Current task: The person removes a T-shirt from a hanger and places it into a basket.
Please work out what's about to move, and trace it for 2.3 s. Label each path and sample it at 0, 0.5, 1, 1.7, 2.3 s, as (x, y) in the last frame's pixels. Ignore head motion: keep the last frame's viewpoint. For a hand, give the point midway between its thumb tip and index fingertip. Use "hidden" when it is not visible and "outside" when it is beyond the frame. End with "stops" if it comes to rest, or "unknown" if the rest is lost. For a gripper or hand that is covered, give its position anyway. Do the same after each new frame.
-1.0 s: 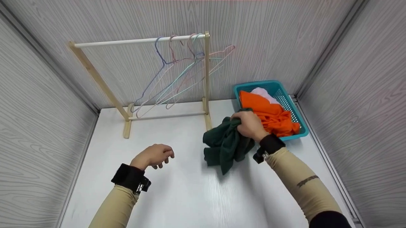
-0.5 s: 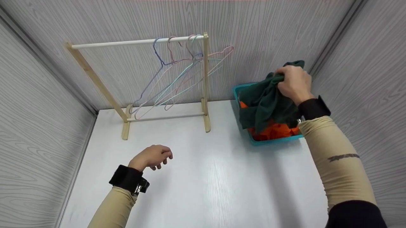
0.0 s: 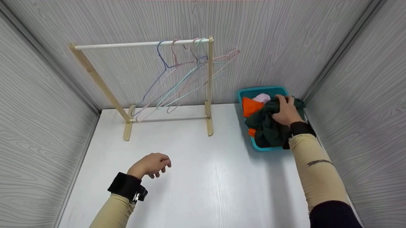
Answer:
dark green T-shirt: (273, 123) (279, 117) (279, 118) (275, 122) (275, 122)
left hand: (168, 161) (170, 164) (171, 163) (172, 154) (177, 149)
right hand: (273, 101) (256, 122) (257, 124) (234, 139) (215, 151)

